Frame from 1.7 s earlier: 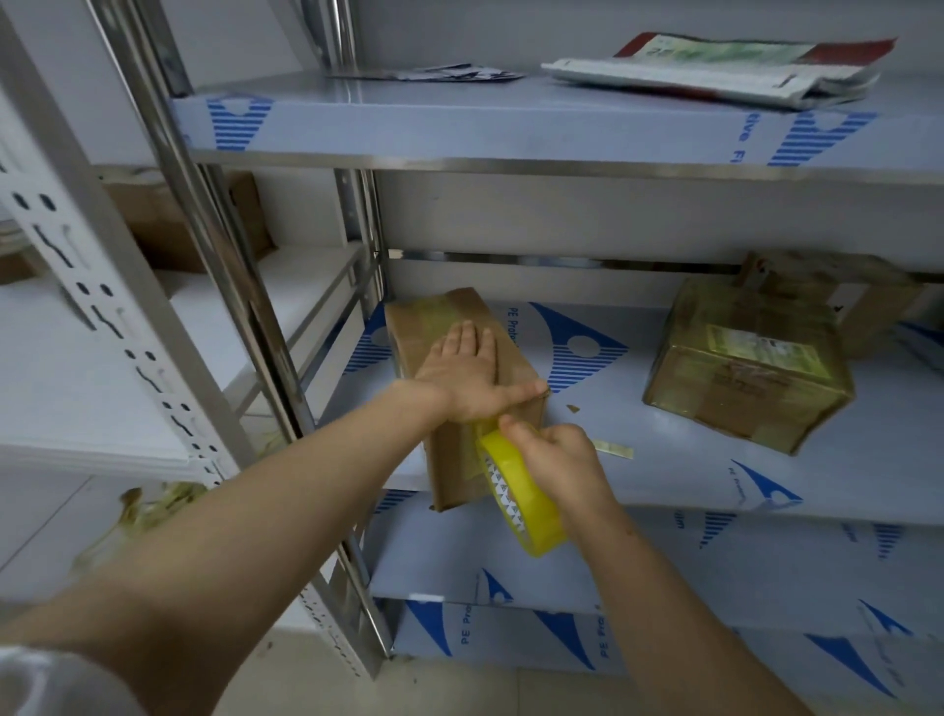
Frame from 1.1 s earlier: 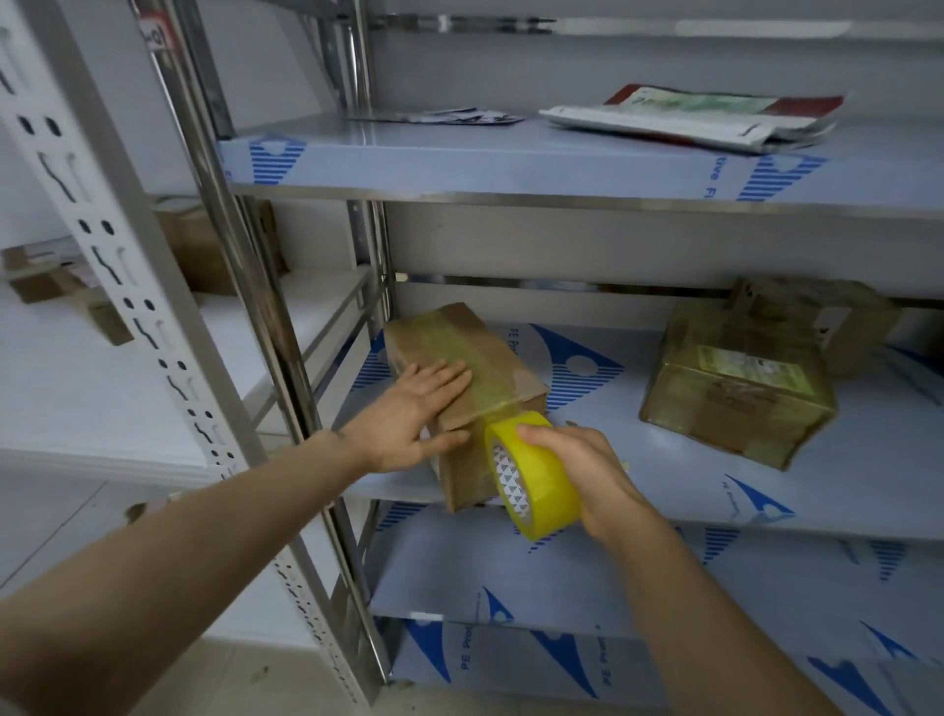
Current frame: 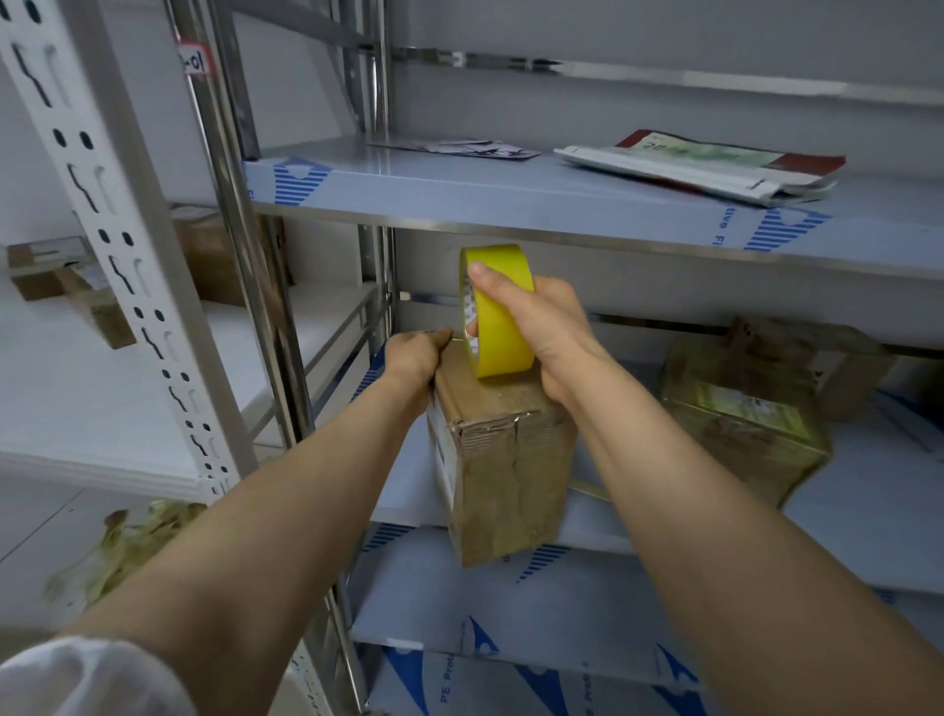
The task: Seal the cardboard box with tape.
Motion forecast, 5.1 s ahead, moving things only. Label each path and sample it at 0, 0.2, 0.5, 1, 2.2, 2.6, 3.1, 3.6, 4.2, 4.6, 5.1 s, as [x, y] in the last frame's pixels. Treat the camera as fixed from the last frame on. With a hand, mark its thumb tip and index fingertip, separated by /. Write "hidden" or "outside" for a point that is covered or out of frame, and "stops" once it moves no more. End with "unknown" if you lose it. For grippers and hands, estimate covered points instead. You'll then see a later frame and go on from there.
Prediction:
brown cardboard box with white label: [501, 450] [487, 437] [480, 417] [484, 411] [473, 408] [478, 412] [484, 401] [477, 406] [509, 461] [491, 468] [477, 470]
yellow tape roll: [497, 310] [520, 344] [560, 442] [535, 483] [518, 474] [523, 476] [526, 466] [518, 468] [515, 351] [460, 341] [485, 385]
left hand: [452, 330]/[450, 342] [442, 324]/[441, 332] [444, 320]/[432, 324] [440, 307]/[439, 303] [571, 371]/[501, 314] [550, 367]/[516, 324] [492, 299]/[462, 309] [536, 384]/[500, 325] [467, 330]/[461, 362] [423, 363]/[432, 367] [425, 354]/[426, 351]
right hand: [463, 272]/[471, 297] [484, 261]/[488, 310] [528, 364]/[528, 411] [520, 433]/[514, 458] [501, 421]/[499, 447] [509, 420]/[508, 447] [506, 417]/[508, 453] [506, 412]/[505, 441] [488, 304]/[498, 319] [464, 289]/[468, 311] [453, 329]/[471, 362]

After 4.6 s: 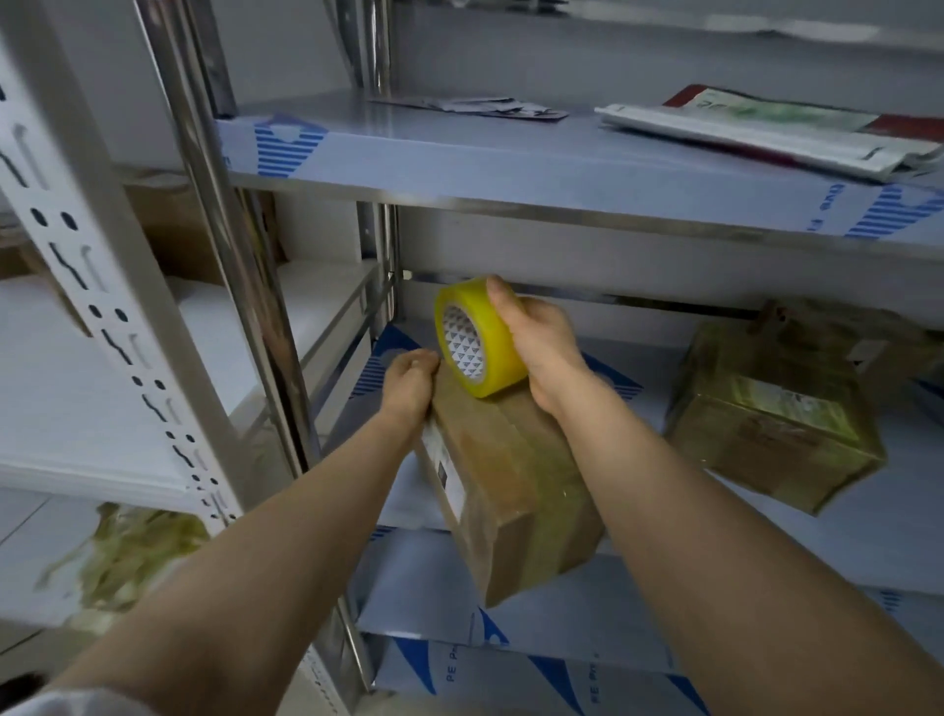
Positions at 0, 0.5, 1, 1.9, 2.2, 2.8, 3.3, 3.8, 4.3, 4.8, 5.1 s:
brown cardboard box with white label: [509, 472] [494, 473] [493, 452] [510, 422] [505, 408] [515, 403] [509, 404] [519, 397] [514, 388] stops
yellow tape roll: [479, 337] [517, 397] [580, 565] [535, 526] [534, 524] [519, 516] [523, 514] [497, 506] [488, 490] stops
small utility knife: [656, 504] [656, 504] [656, 504] [656, 504] [656, 504] [656, 504] [656, 504] [656, 504] [656, 504] [600, 487] [622, 385]
left hand: [433, 357]/[443, 360] [435, 346]/[436, 341] [441, 341]/[442, 337] [531, 348]/[483, 353] [581, 422]/[507, 358] [544, 436]/[522, 364] [563, 366]/[509, 348] [517, 405]/[511, 370] [503, 435]/[489, 431] [504, 422]/[480, 416] [503, 422]/[490, 424]
right hand: [485, 278]/[488, 301] [478, 330]/[500, 370] [549, 477]/[552, 547] [521, 462]/[512, 506] [519, 449]/[511, 507] [512, 454]/[497, 466] [503, 452]/[500, 487] [497, 444]/[487, 458] [511, 440]/[505, 468] [618, 495]/[612, 479] [584, 391]/[587, 378]

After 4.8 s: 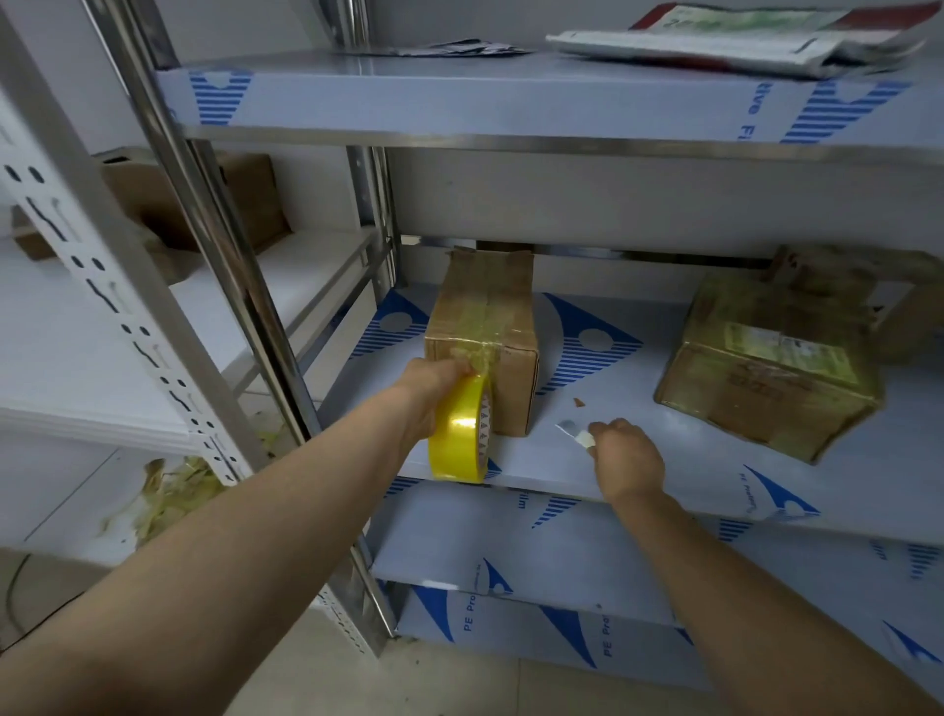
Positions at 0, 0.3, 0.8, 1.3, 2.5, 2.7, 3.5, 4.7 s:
yellow tape roll: [460, 428] [461, 429] [455, 459] [463, 446] [464, 445] [464, 444] [444, 473] [463, 455]
small utility knife: [578, 434] [578, 323] [485, 333] [493, 327] [550, 432] stops
left hand: [476, 369]/[458, 366] [475, 369]/[465, 372] [476, 389]/[468, 401] [464, 384]/[474, 394] [473, 390]/[480, 392] [472, 389]/[479, 391] [464, 416]/[469, 421] [473, 396]/[481, 400]
right hand: [603, 445]/[600, 431] [557, 338]/[563, 326] [473, 348]/[486, 347] [491, 321]/[489, 327] [594, 407]/[591, 413] [497, 292]/[492, 270] [449, 359]/[447, 302] [500, 323]/[476, 287]

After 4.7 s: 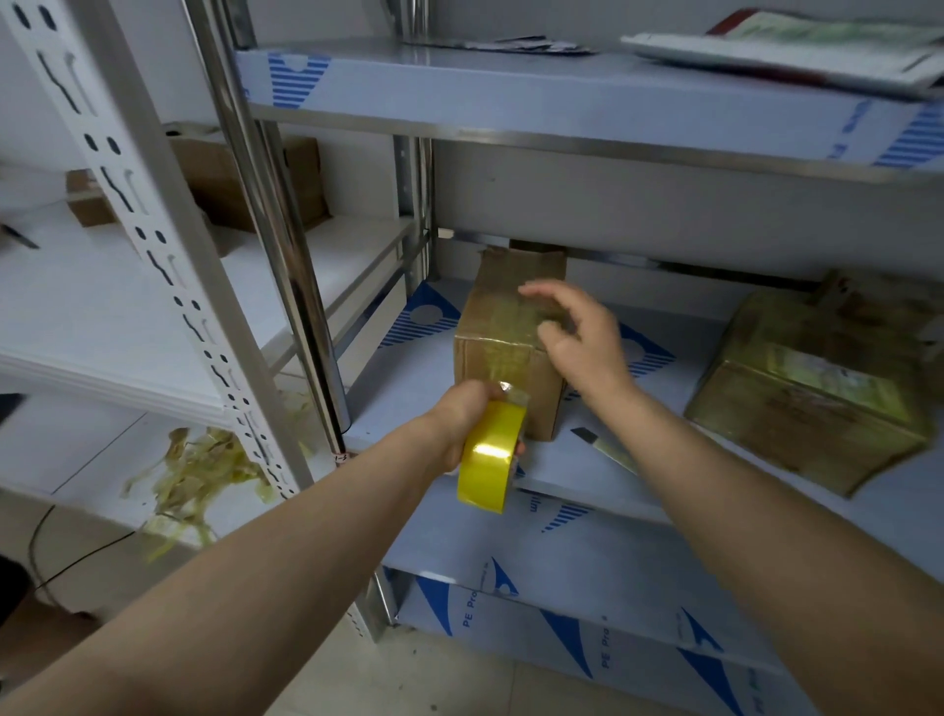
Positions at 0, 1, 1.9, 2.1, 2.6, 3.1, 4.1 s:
yellow tape roll: [491, 455] [560, 464] [576, 464] [587, 474] [607, 469] [654, 445] [697, 451]
left hand: [506, 397]/[513, 401] [578, 402]/[581, 407] [584, 431]/[600, 422] [598, 435]/[618, 429] [631, 402]/[630, 417] [657, 375]/[662, 404] [500, 317]/[507, 269]
right hand: [541, 326]/[521, 288] [591, 397]/[587, 399] [606, 405]/[601, 402] [617, 404]/[613, 400] [643, 406]/[643, 410] [641, 477]/[652, 455] [675, 463]/[705, 437]

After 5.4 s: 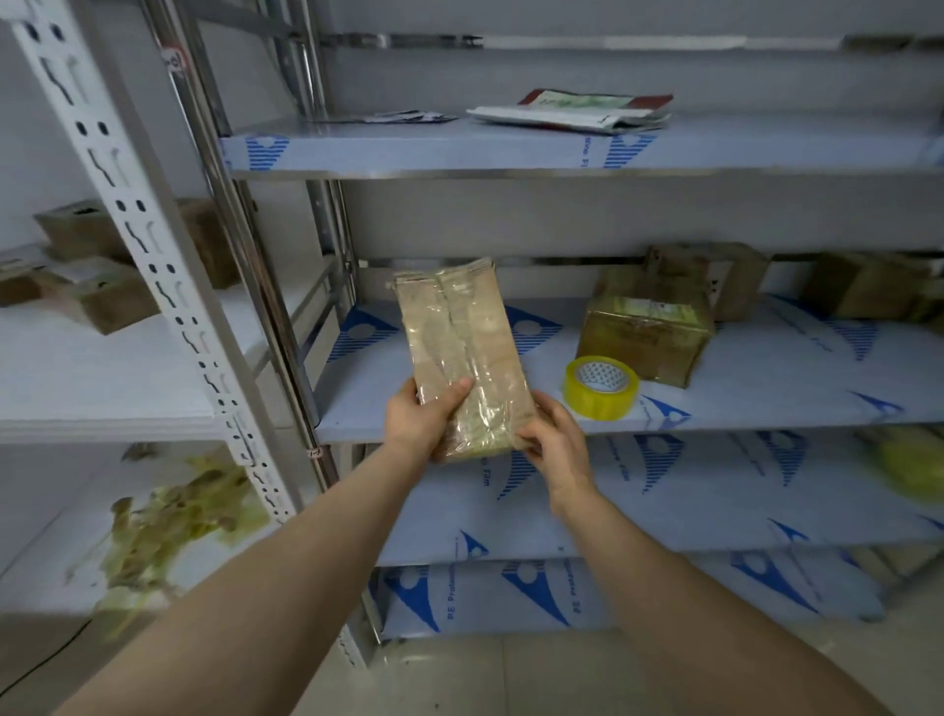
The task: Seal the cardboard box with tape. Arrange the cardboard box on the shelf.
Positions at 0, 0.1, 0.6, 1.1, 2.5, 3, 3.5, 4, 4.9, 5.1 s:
brown cardboard box with white label: [463, 359] [461, 385] [652, 442] [908, 405] [940, 314] outside outside outside [942, 318] [942, 318]
left hand: [471, 380]/[448, 385] [466, 405]/[441, 401] [615, 475]/[598, 449] [850, 398]/[819, 412] [938, 280]/[898, 293] outside outside outside [784, 346]/[746, 337] [725, 348]/[691, 341]
right hand: [518, 425]/[522, 392] [515, 437]/[519, 410] [722, 517]/[695, 516] outside/[928, 479] outside outside outside outside [790, 329]/[762, 317] [739, 330]/[717, 327]

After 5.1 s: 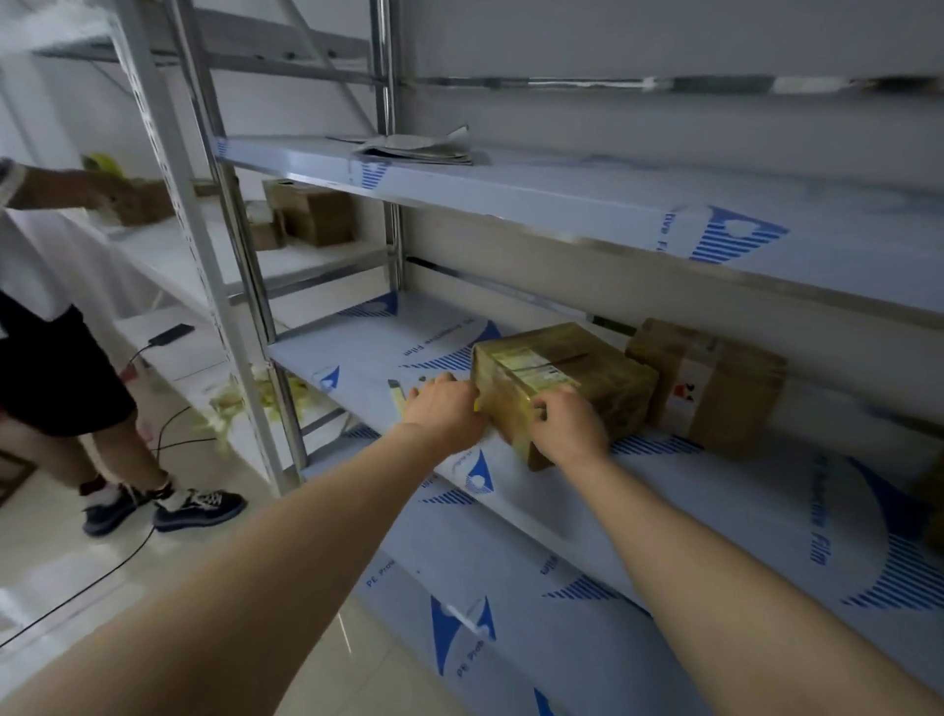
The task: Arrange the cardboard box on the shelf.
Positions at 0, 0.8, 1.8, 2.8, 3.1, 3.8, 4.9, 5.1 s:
taped cardboard box with yellow label: [563, 387] [563, 387] [561, 394] [395, 316] [371, 329] [348, 337] [290, 346] [292, 358]
left hand: [477, 411]/[470, 393] [416, 325]/[419, 315] [499, 341]/[494, 359] [327, 252]/[353, 292] [307, 296]/[318, 298] [266, 268]/[282, 273] [205, 264]/[260, 300] [181, 308]/[273, 306]
right hand: [538, 411]/[533, 401] [434, 317]/[438, 321] [553, 389]/[559, 411] [360, 334]/[371, 331] [324, 358]/[336, 352] [319, 370]/[320, 374] [277, 332]/[258, 332] [284, 322]/[277, 334]

